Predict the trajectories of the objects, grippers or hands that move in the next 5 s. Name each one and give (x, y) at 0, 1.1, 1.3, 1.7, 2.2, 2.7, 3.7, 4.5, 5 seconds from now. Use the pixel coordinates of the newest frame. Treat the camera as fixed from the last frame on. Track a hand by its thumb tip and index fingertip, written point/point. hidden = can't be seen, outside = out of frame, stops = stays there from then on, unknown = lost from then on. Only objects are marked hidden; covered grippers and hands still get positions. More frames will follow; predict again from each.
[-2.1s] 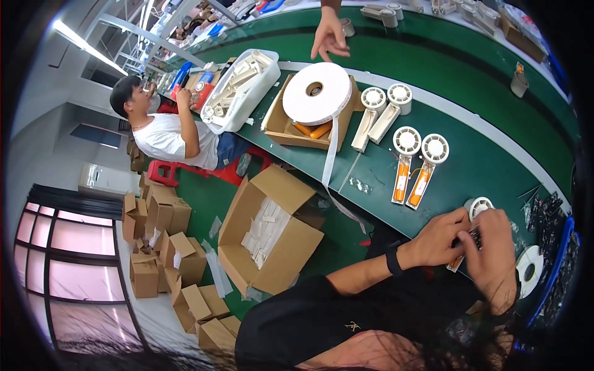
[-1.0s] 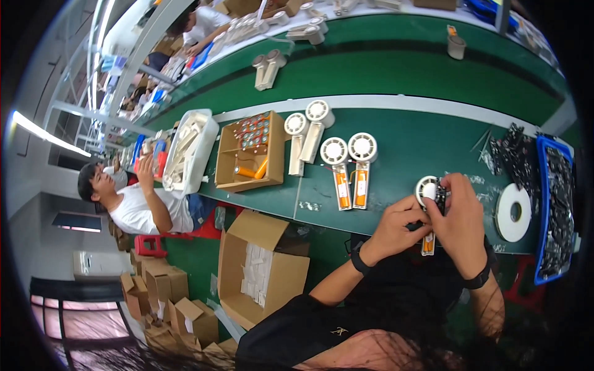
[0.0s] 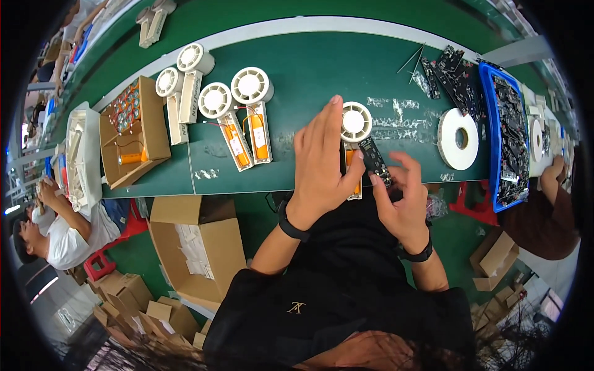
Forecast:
white handheld fan with orange battery: (353, 146) (361, 137) (368, 136) (376, 140) (397, 167) (400, 157) (365, 145) outside outside
black circuit board: (376, 162) (366, 157) (372, 146) (382, 158) (401, 191) (406, 185) (373, 175) outside outside
left hand: (351, 151)/(333, 100) (343, 161)/(329, 106) (343, 160)/(330, 107) (348, 163)/(332, 107) (358, 166)/(337, 107) (355, 156)/(333, 114) (354, 145)/(323, 106) (340, 156)/(315, 126) (275, 156)/(263, 137)
right hand: (376, 178)/(382, 168) (360, 192)/(366, 156) (358, 191)/(362, 154) (357, 190)/(364, 155) (364, 167)/(357, 159) (368, 178)/(357, 159) (371, 178)/(373, 148) outside (354, 9)/outside

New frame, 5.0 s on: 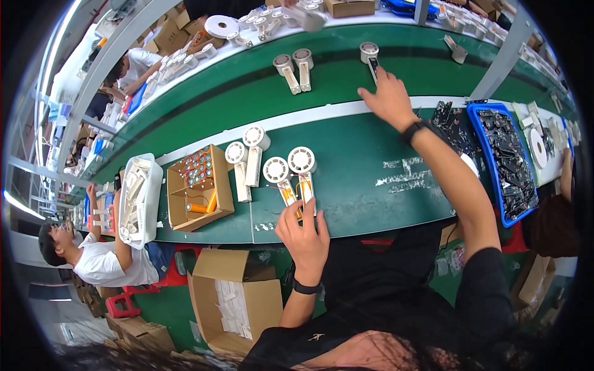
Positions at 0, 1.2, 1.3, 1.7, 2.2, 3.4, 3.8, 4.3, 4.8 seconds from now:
white handheld fan with orange battery: (372, 61) (440, 70) stops
black circuit board: (375, 69) (444, 79) stops
white handheld fan with orange battery: (304, 177) (320, 187) (325, 190) (352, 191) (360, 183) (360, 182) (363, 181) (361, 178) (369, 181)
white handheld fan with orange battery: (283, 185) (298, 197) (304, 200) (327, 196) (335, 187) stops
black circuit board: hidden hidden hidden (425, 177) (412, 191) (400, 201) (398, 204) (393, 189) (399, 185)
left hand: (319, 214)/(311, 198) (332, 223)/(331, 221) (335, 227)/(335, 225) (350, 234)/(355, 232) (359, 227)/(362, 224) (354, 185)/(344, 183) (361, 188)/(358, 185) (367, 188)/(364, 186) (379, 190)/(381, 183)
right hand: (367, 92)/(381, 80) (446, 130)/(453, 126) (451, 129)/(456, 123) (431, 172)/(415, 160) (417, 178)/(391, 180) (403, 186)/(384, 189) (399, 189)/(383, 190) (393, 176)/(378, 172) (402, 173)/(387, 166)

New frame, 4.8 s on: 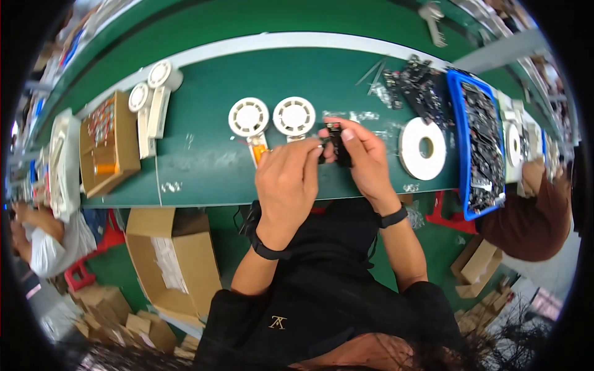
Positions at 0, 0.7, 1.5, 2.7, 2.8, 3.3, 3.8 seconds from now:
black circuit board: (338, 145) (331, 147) (335, 153) (329, 158) (328, 158) (337, 147) (329, 144)
left hand: (309, 149)/(312, 140) (314, 157)/(312, 149) (319, 155)/(315, 150) (315, 155)/(312, 150) (315, 155)/(312, 151) (296, 161)/(290, 149) (300, 145)/(298, 142)
right hand: (344, 130)/(324, 118) (335, 153)/(330, 137) (338, 154)/(332, 143) (337, 153)/(328, 146) (337, 152)/(328, 145) (341, 151)/(339, 134) (333, 146)/(331, 127)

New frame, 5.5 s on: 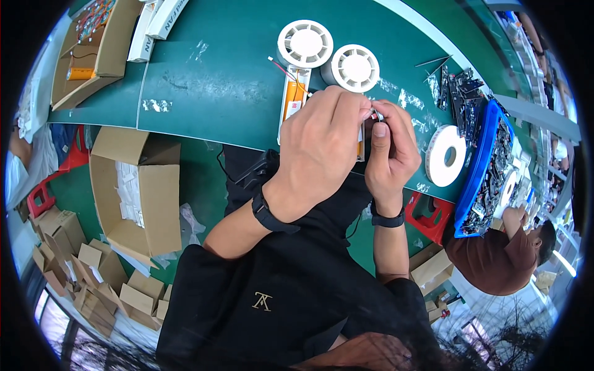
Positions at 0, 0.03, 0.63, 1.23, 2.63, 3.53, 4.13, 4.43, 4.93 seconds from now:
white handheld fan with orange battery: (353, 92) (353, 92) (353, 92) (353, 92) (364, 113) (351, 109) (365, 114) (366, 116) (361, 115)
black circuit board: (373, 121) (372, 121) (370, 119) (370, 120) (388, 115) (381, 130) (377, 139) (379, 140) (378, 144)
left hand: (361, 112)/(360, 103) (361, 112)/(360, 103) (355, 112)/(357, 106) (354, 110)/(356, 104) (353, 136)/(361, 131) (330, 119)/(334, 114) (346, 120)/(347, 111) (344, 133)/(349, 116) (346, 141)/(358, 119)
right hand: (373, 122)/(374, 103) (374, 121)/(374, 102) (377, 116)/(370, 102) (377, 119)/(370, 104) (392, 103)/(379, 78) (356, 87)/(374, 80) (375, 167)/(372, 157) (377, 158)/(376, 145) (375, 158)/(383, 138)

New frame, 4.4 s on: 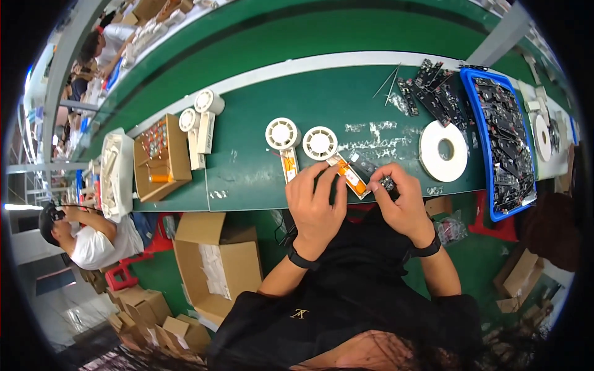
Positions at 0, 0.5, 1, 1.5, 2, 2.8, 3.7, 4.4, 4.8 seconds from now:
black circuit board: (371, 171) (360, 170) (333, 168) (338, 166) (334, 168) (328, 171) (340, 178) (342, 179) (334, 171)
left hand: (340, 178)/(334, 165) (346, 183)/(342, 164) (347, 183)/(332, 166) (339, 183)/(340, 173) (346, 188)/(342, 172) (336, 191)/(333, 177) (335, 185)/(335, 176) (346, 198)/(349, 191) (342, 201)/(345, 194)
right hand: (376, 185)/(371, 176) (377, 186)/(377, 167) (361, 191)/(360, 167) (362, 192)/(365, 167) (359, 193)/(362, 168) (358, 196)/(354, 173) (355, 168)/(353, 167) (349, 166)/(350, 174) (343, 183)/(346, 170)

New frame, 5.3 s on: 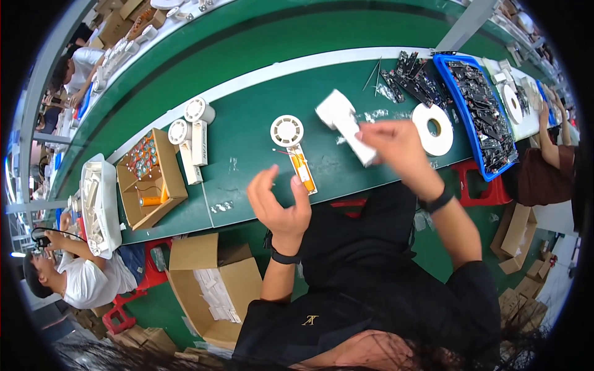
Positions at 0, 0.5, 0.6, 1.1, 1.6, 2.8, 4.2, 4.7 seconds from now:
white handheld fan with orange battery: (346, 125) (309, 20) (312, 21) (332, 15) stops
white handheld fan with orange battery: (294, 150) (294, 151) (294, 151) (291, 151) (309, 173) (313, 168) stops
black circuit board: (331, 78) (317, 30) (315, 24) (336, 24) stops
black circuit board: hidden hidden hidden (408, 91) (402, 137) (356, 161) (366, 173) (355, 173)
left hand: (301, 181)/(282, 168) (299, 162)/(272, 142) (298, 164)/(273, 145) (298, 162)/(292, 156) (305, 176)/(303, 173) (323, 174)/(322, 167) (307, 181)/(302, 176) (324, 175)/(320, 170)
right hand: (356, 131)/(354, 128) (299, 29)/(309, 26) (303, 35)/(312, 29) (413, 103)/(416, 93) (404, 129)/(399, 123) (360, 158)/(352, 146) (366, 167)/(356, 161) (353, 163)/(335, 159)

